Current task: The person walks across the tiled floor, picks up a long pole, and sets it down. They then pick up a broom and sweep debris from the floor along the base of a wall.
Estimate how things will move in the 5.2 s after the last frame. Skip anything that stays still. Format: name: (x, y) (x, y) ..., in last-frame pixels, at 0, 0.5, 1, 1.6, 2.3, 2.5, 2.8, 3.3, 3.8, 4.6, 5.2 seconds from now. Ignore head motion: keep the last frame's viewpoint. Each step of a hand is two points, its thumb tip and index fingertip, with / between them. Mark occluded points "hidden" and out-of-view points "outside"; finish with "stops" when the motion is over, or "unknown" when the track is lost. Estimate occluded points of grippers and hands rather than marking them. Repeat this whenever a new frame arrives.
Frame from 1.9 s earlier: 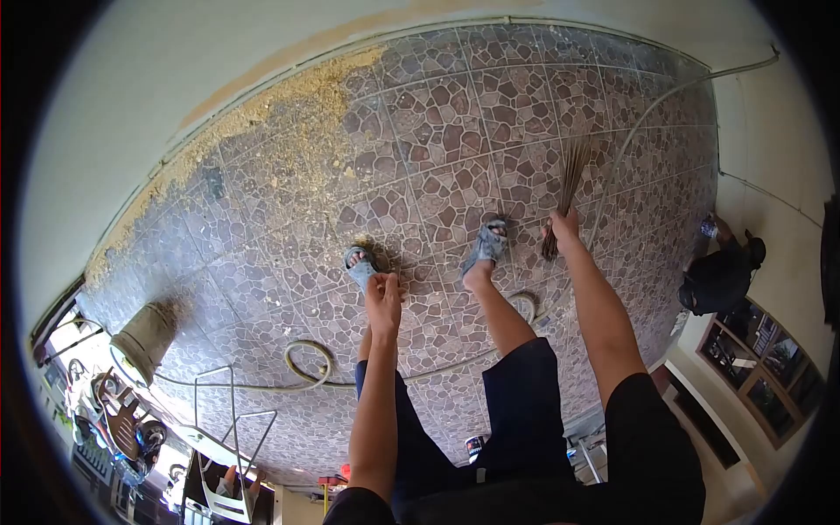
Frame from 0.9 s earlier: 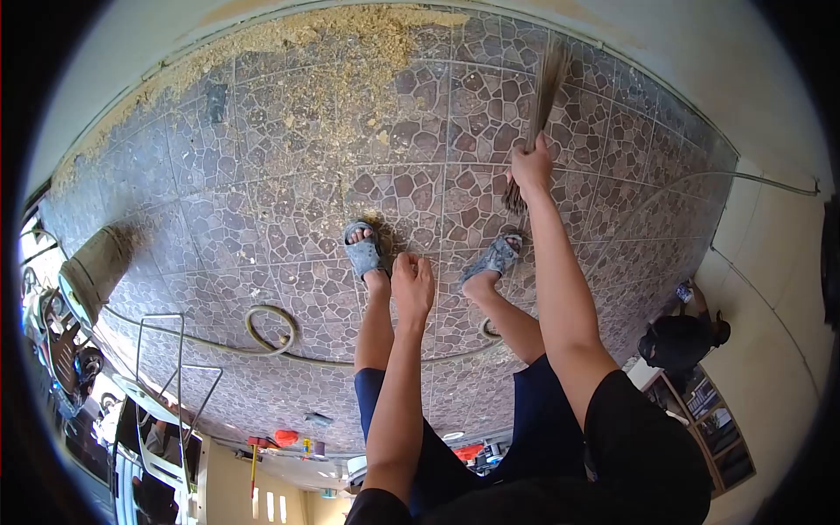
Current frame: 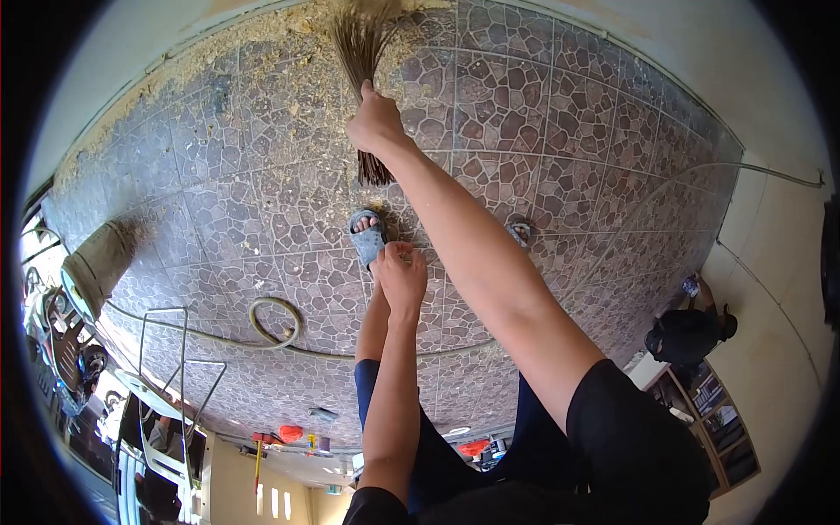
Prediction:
stick hand broom: (364, 85) (434, 72) (536, 129) (451, 113) (418, 140) (483, 183) (318, 154) (476, 287) (429, 322) (493, 389) (386, 424)
left hand: (412, 254)/(406, 249) (405, 256)/(399, 250) (408, 254)/(403, 251) (409, 264)/(406, 263) (409, 276)/(402, 274) (392, 273)/(388, 268) (352, 273)/(343, 266) (402, 295)/(403, 299) (453, 358)/(426, 334) (481, 420)/(471, 420) (390, 441)/(388, 437)
right hand: (368, 117)/(375, 79) (420, 103)/(427, 91) (521, 174)/(548, 148) (449, 189)/(469, 144) (426, 224)/(443, 171) (468, 234)/(490, 201) (344, 206)/(337, 161) (465, 341)/(469, 328) (424, 425)/(430, 393) (448, 477)/(453, 478) (366, 500)/(376, 504)

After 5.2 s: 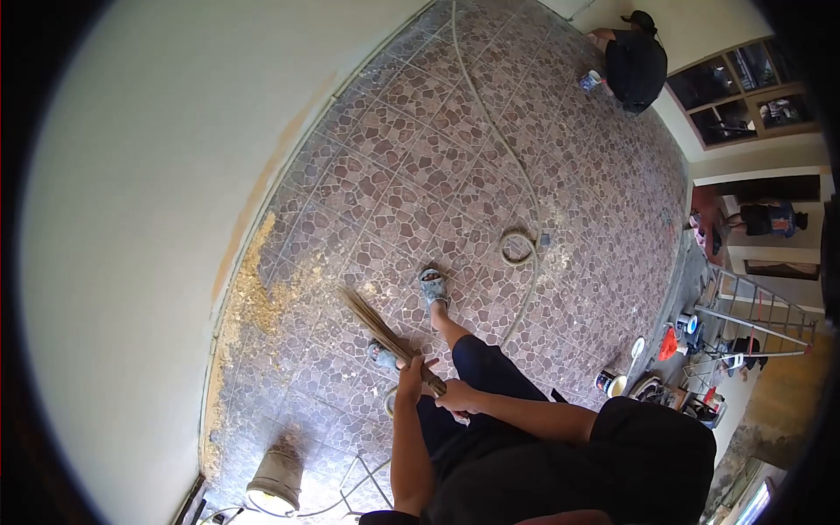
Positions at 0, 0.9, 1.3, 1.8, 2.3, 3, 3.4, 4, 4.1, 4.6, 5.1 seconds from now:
stick hand broom: (390, 340) (398, 342) (400, 332) (400, 339) (397, 335) (399, 343) (412, 336) (438, 316) (436, 318) (437, 283) (375, 331)
left hand: (418, 355)/(426, 358) (362, 394)/(368, 399) (364, 394)/(369, 397) (372, 384)/(372, 385) (373, 383)/(375, 383) (374, 383)/(377, 384) (383, 374)/(385, 375) (400, 349)/(402, 351) (398, 349)/(400, 352) (378, 363)/(381, 364) (370, 393)/(375, 393)
right hand: (437, 403)/(447, 403) (420, 384)/(426, 365) (421, 380)/(428, 362) (416, 381)/(423, 362) (418, 381)/(424, 363) (416, 386)/(422, 369) (425, 378)/(432, 362) (445, 358)/(453, 345) (444, 358)/(452, 345) (460, 326)/(461, 301) (403, 379)/(401, 358)

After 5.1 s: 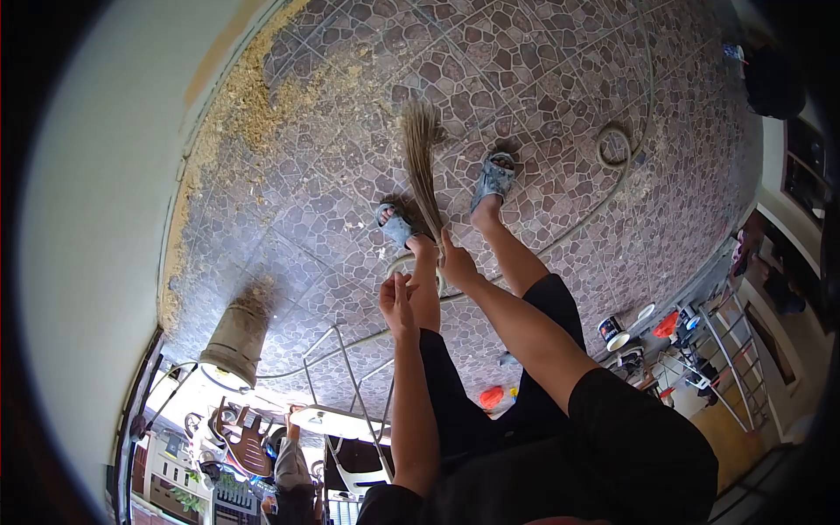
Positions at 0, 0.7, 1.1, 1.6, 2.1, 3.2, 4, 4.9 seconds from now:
stick hand broom: (423, 177) (406, 149) (473, 175) (364, 209) (349, 158) (276, 209) (259, 185) outside
left hand: (398, 277)/(403, 277) (397, 263)/(401, 265) (375, 272)/(383, 273) (358, 286)/(373, 282) (354, 284)/(374, 276) (354, 277)/(376, 269) (343, 256)/(368, 252) (288, 203)/(311, 200)
right hand: (443, 260)/(448, 227) (437, 219)/(434, 188) (475, 249)/(491, 217) (432, 275)/(419, 243) (394, 213)/(382, 183) (349, 226)/(319, 204) (323, 206)/(301, 182) outside

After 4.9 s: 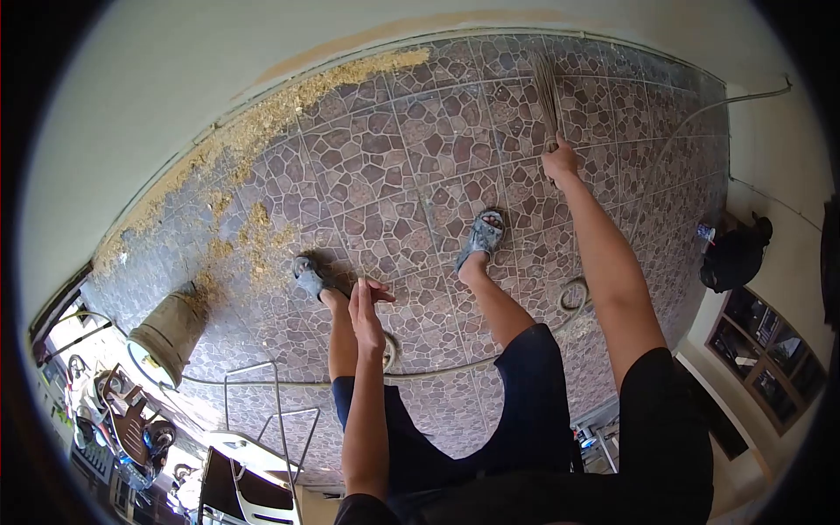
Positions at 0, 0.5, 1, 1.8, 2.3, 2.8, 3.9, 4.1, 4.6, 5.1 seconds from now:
stick hand broom: (550, 115) (320, 147) (340, 123) (318, 128) (480, 98) (505, 80) (378, 75) (432, 47) (400, 93) (309, 113)
left hand: (360, 281)/(378, 287) (298, 274)/(320, 278) (297, 268)/(318, 275) (297, 269)/(321, 275) (299, 267)/(324, 275) (315, 255)/(338, 265) (302, 258)/(327, 264) (296, 261)/(322, 267) (297, 262)/(322, 269) (322, 247)/(345, 257)
right hand: (546, 154)/(559, 134) (334, 206)/(341, 171) (349, 170)/(353, 140) (331, 179)/(332, 147) (486, 142)/(490, 123) (537, 130)/(543, 97) (423, 100)/(414, 67) (459, 69)/(459, 45) (452, 130)/(449, 91) (344, 139)/(333, 109)

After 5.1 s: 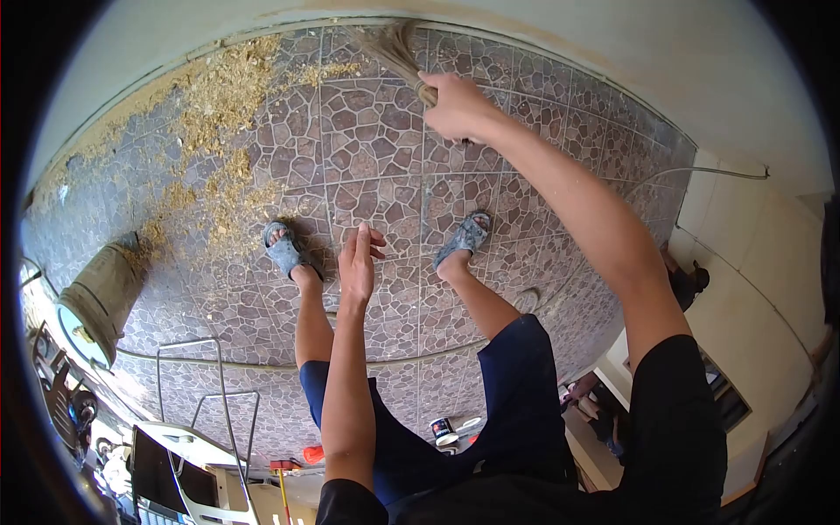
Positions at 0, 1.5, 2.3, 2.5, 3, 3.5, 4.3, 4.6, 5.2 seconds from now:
stick hand broom: (404, 66) (189, 97) (275, 124) (204, 171) (416, 136) (188, 216) (342, 117) (254, 181) (124, 194)
left hand: (363, 225)/(380, 240) (265, 300)/(292, 300) (227, 298)/(257, 299) (223, 296)/(248, 299) (166, 313)/(192, 314) (169, 308)/(190, 305) (208, 259)/(236, 268) (208, 267)/(236, 277) (160, 296)/(181, 295)
right hand: (442, 113)/(429, 74) (206, 138)/(219, 129) (274, 195)/(289, 156) (229, 247)/(226, 201) (402, 213)/(428, 175) (221, 304)/(216, 257) (325, 184)/(341, 161) (278, 286)/(288, 241) (143, 250)/(152, 212)

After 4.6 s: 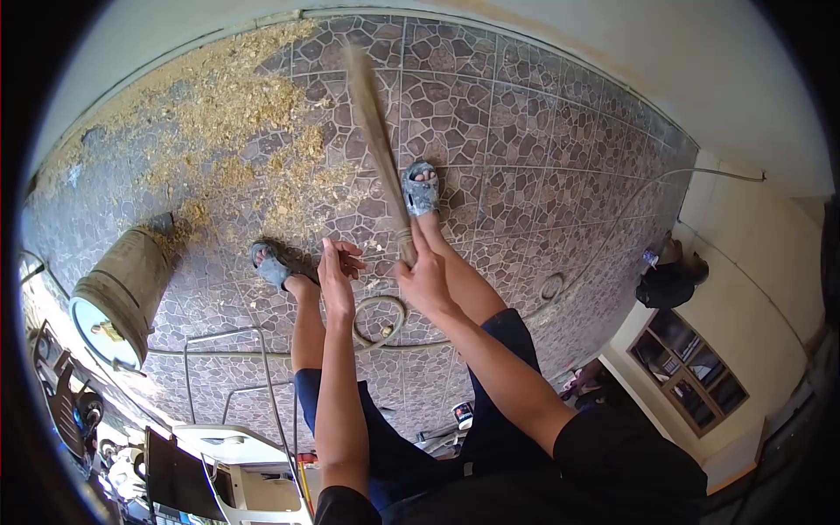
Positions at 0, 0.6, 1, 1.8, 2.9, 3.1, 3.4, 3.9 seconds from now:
stick hand broom: (381, 155) (202, 154) (426, 142) (394, 155) (230, 319) (219, 332) (197, 332) (211, 299)
large lidded paint bucket: (121, 297) (121, 297) (121, 297) (121, 297) (115, 308) (114, 315) (116, 364) (135, 384)
left hand: (323, 241)/(353, 252) (245, 277)/(275, 274) (232, 283)/(260, 279) (220, 308)/(240, 299) (134, 350)/(137, 340) (134, 358)/(136, 348) (135, 387)/(136, 378) (148, 390)/(148, 379)
right hand: (402, 260)/(418, 216) (226, 222)/(240, 178) (403, 219)/(428, 188) (391, 226)/(408, 189) (296, 398)/(290, 361) (285, 407)/(277, 370) (264, 411)/(252, 375) (281, 379)/(269, 354)

